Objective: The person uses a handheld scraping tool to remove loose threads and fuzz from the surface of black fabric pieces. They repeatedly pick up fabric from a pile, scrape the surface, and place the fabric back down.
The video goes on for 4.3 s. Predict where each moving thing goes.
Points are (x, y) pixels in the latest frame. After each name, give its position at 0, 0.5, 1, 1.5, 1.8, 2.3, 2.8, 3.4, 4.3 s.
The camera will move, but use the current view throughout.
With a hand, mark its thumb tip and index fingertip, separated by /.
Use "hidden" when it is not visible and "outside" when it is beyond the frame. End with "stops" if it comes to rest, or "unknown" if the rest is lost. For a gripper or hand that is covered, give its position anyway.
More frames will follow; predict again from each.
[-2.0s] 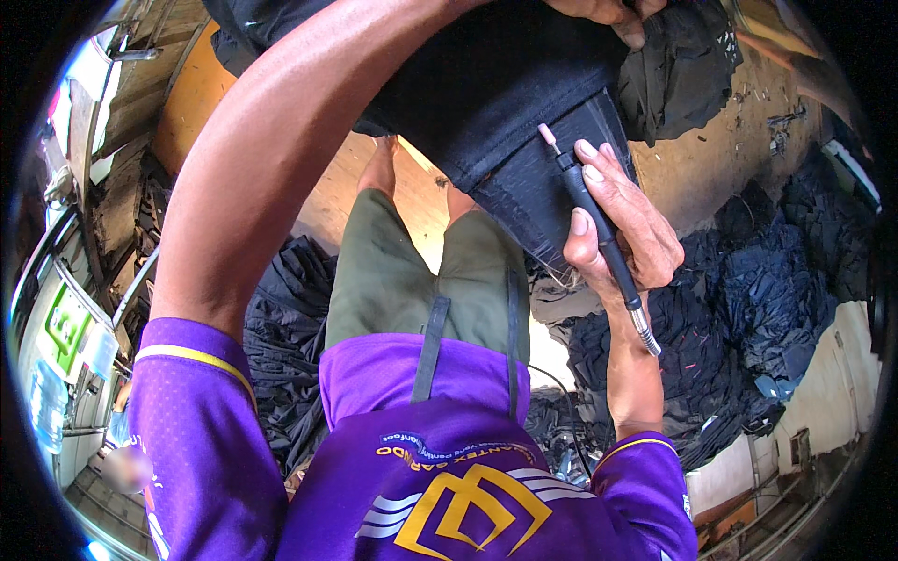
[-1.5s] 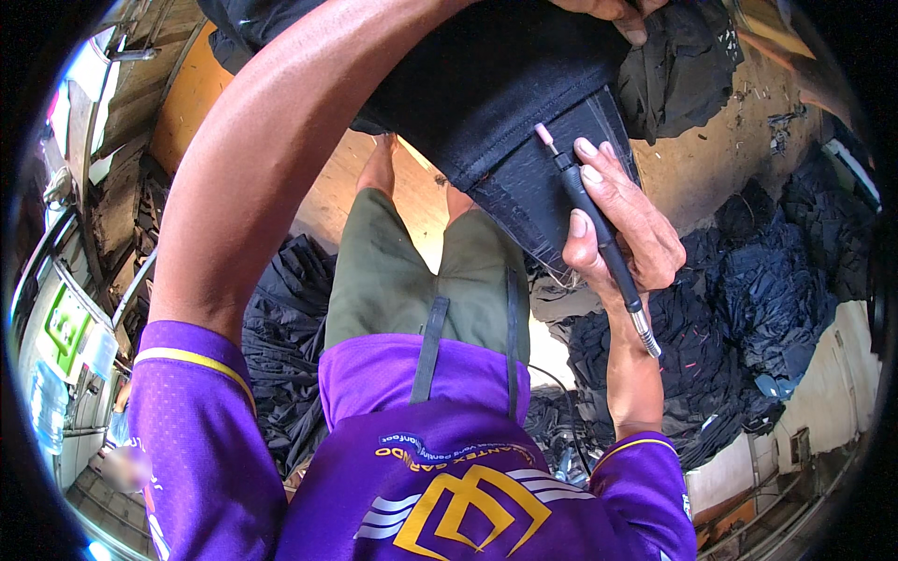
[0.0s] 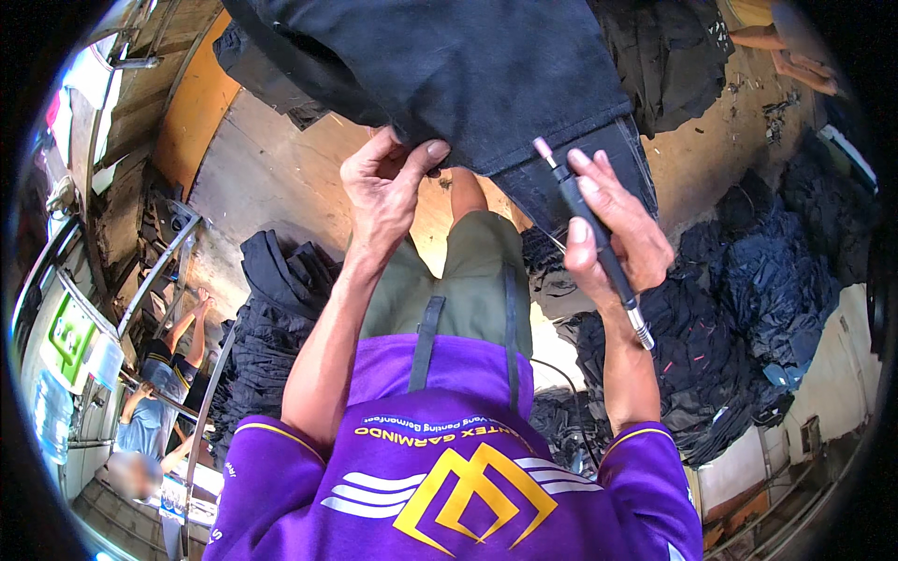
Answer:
black handheld rotary tool with pink tip: (593, 237) (560, 250) (577, 250) (591, 244) (600, 239) (615, 228) (605, 233) (583, 243) (559, 252)
black denim shorts: (449, 63) (460, 80) (464, 82) (458, 75) (459, 72) (456, 69) (458, 77) stops
right hand: (580, 212)/(585, 176) (548, 230)/(548, 197) (561, 226)/(568, 193) (577, 218)/(587, 182) (589, 215)/(599, 178) (605, 204)/(624, 169) (598, 212)/(609, 176) (570, 225)/(576, 189) (547, 236)/(545, 202)

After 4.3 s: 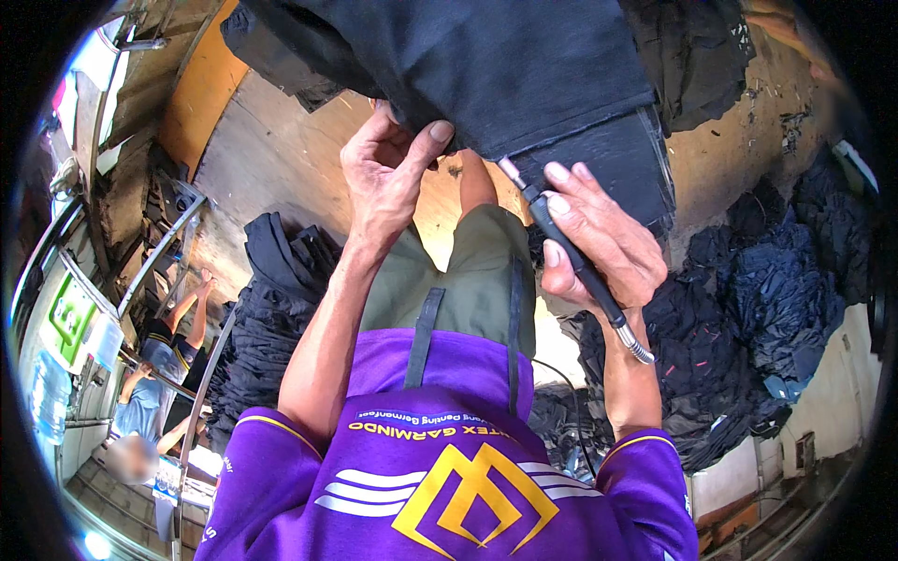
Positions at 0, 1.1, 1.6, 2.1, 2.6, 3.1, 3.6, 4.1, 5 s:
black handheld rotary tool with pink tip: (572, 252) (665, 211) (794, 299) (593, 148) (536, 104) (577, 98) outside outside outside
black denim shorts: (474, 59) (451, 0) (681, 228) outside outside outside outside outside hidden
left hand: (442, 129)/(436, 115) outside (646, 87)/(638, 57) (405, 10)/outside outside outside outside outside unknown
right hand: (560, 233)/(561, 196) (667, 162)/(684, 154) (805, 272)/(817, 276) (517, 105)/(600, 79) (432, 57)/(573, 23) (518, 7)/outside outside outside outside

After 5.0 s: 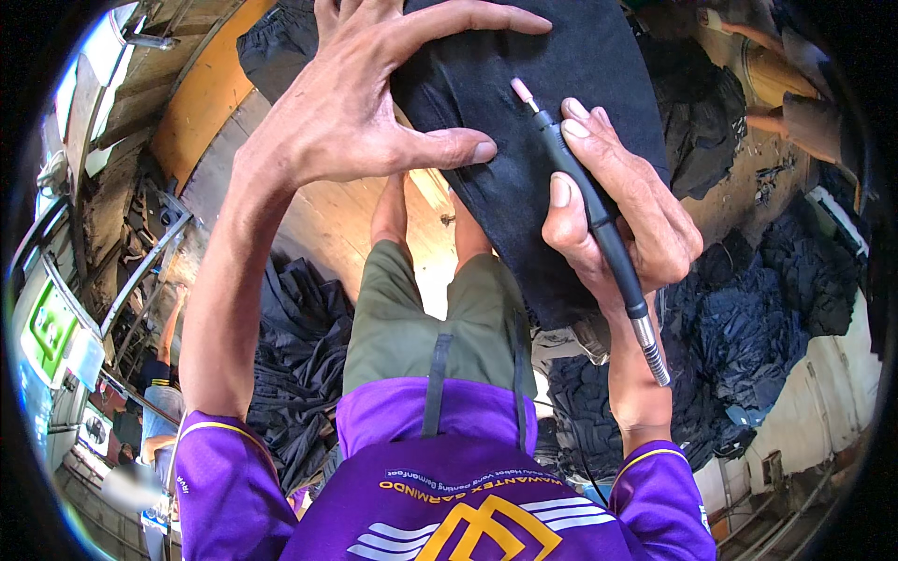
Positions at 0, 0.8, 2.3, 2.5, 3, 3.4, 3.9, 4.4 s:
black handheld rotary tool with pink tip: (595, 213) (596, 280) (605, 303) (617, 291) (652, 326) (613, 367) (589, 368) (596, 362)
black denim shorts: hidden (546, 119) hidden (552, 144) (541, 139) (545, 180) (549, 189) (549, 193)
right hand: (568, 167)/(574, 121) (583, 248)/(589, 201) (594, 269)/(600, 231) (605, 260)/(617, 224) (644, 291)/(663, 266) (600, 334)/(616, 316) (571, 337)/(582, 321) (581, 331)/(597, 313)

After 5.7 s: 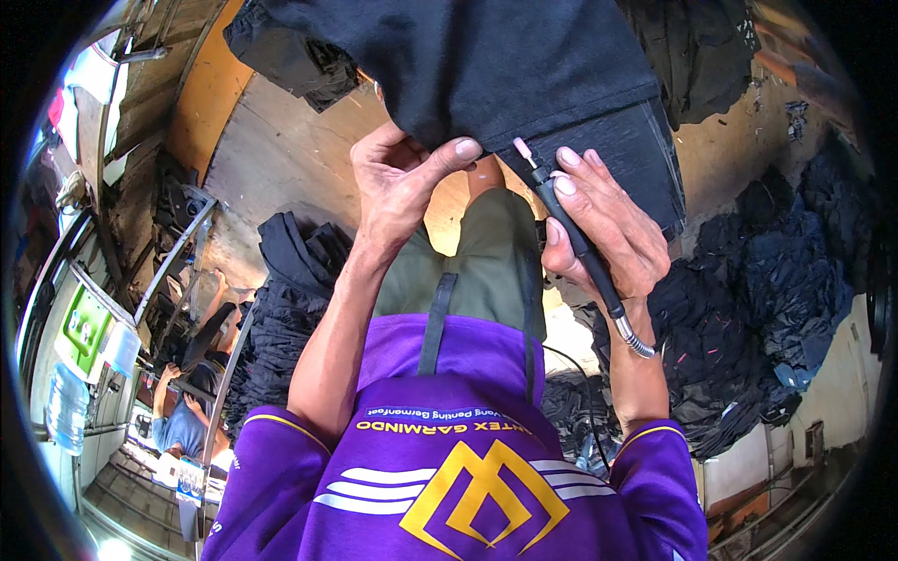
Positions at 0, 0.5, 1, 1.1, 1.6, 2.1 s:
black handheld rotary tool with pink tip: (579, 243) (593, 236) (610, 229) (611, 229) (637, 224) (616, 229)
left hand: (470, 147)/(459, 124) (469, 149)/(456, 123) (466, 146)/(456, 122) (466, 145)/(458, 124) (468, 128)/(458, 108) (465, 127)/(455, 109)
right hand: (554, 212)/(556, 179) (572, 203)/(584, 167) (590, 199)/(610, 159) (591, 199)/(610, 160) (624, 194)/(639, 152) (594, 196)/(608, 159)

